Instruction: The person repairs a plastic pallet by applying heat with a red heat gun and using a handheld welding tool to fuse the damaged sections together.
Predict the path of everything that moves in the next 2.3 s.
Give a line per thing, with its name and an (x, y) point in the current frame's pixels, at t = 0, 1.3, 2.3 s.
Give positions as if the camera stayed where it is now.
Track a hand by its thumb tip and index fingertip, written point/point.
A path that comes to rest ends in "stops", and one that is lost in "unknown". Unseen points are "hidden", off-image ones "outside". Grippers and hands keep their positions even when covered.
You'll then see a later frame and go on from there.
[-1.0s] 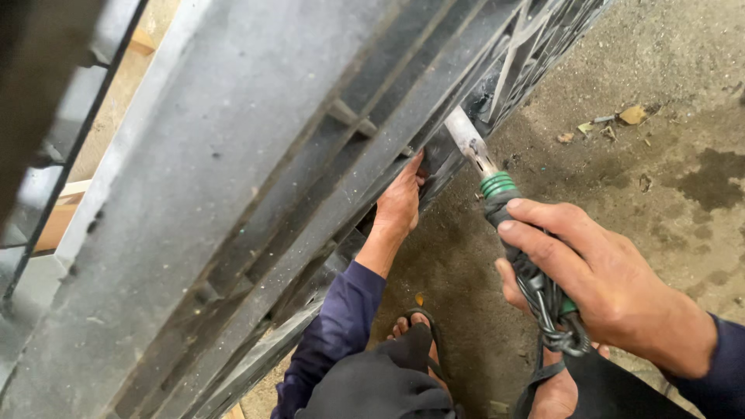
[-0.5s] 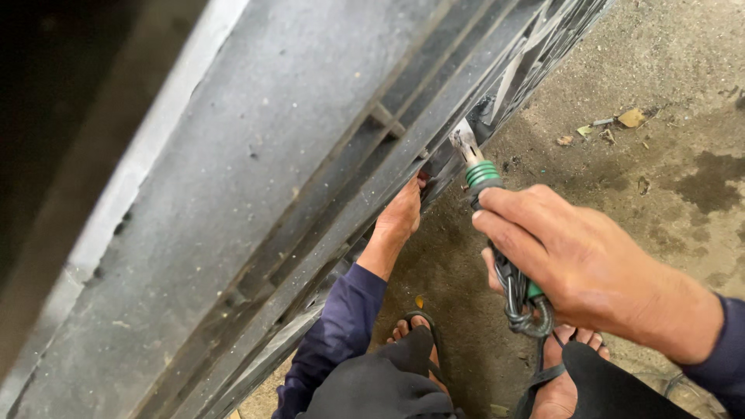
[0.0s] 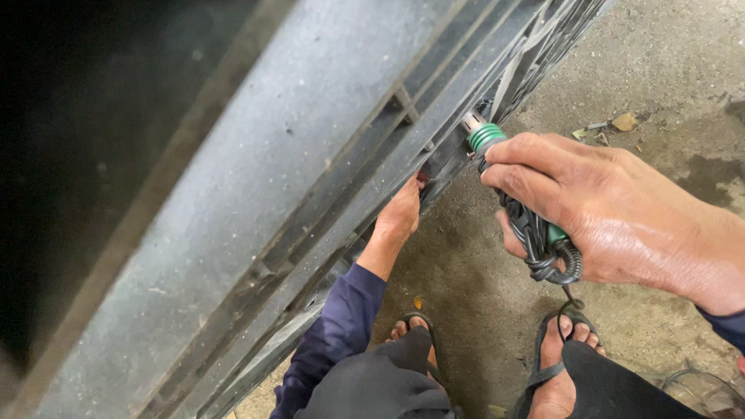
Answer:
green-handled welding iron with bundled cord: (516, 190) (533, 184) (533, 214)
right hand: (514, 234)/(495, 175) (520, 219)/(512, 175) (544, 268)/(518, 212)

